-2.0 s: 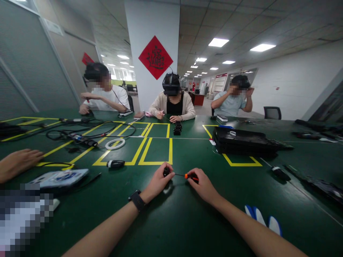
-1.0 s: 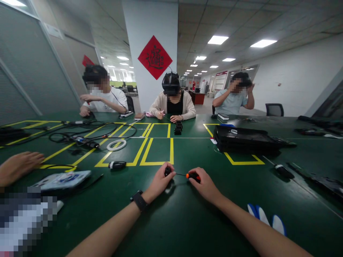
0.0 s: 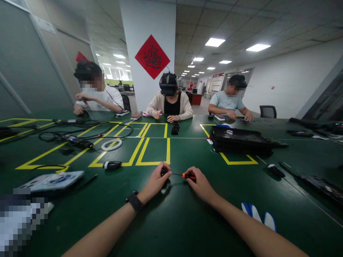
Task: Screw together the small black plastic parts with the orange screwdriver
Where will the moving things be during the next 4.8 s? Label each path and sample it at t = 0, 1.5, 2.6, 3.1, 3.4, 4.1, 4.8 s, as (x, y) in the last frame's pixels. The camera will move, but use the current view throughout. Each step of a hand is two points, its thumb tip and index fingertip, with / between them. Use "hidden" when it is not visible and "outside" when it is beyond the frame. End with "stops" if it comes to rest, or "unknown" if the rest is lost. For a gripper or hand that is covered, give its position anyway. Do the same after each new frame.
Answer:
left hand: (170, 172)/(170, 171) (170, 170)/(170, 171) (169, 168)/(173, 164) (169, 168)/(173, 164) (170, 168)/(173, 166) (169, 168)/(173, 167) (170, 168)/(172, 170)

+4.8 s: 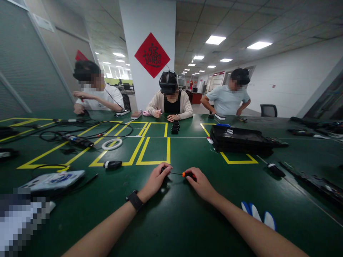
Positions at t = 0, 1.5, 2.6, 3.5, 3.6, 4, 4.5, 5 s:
left hand: (170, 167)/(172, 169) (171, 170)/(171, 169) (165, 165)/(172, 168) (169, 167)/(170, 169) (170, 169)/(170, 170) (172, 173)/(171, 170) stops

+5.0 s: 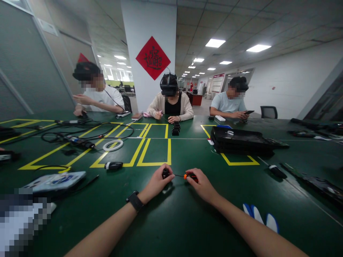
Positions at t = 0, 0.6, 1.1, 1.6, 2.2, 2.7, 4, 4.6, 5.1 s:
left hand: (174, 176)/(172, 173) (173, 174)/(171, 173) (173, 174)/(172, 174) (174, 174)/(172, 173) (174, 175)/(172, 173) (174, 175)/(172, 173) (164, 165)/(172, 173) (163, 165)/(172, 172) (170, 168)/(173, 174)

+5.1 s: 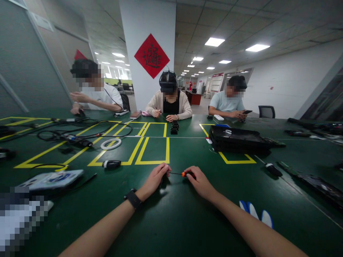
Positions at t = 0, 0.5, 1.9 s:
small black plastic part assembly: (164, 176) (164, 176) (159, 169)

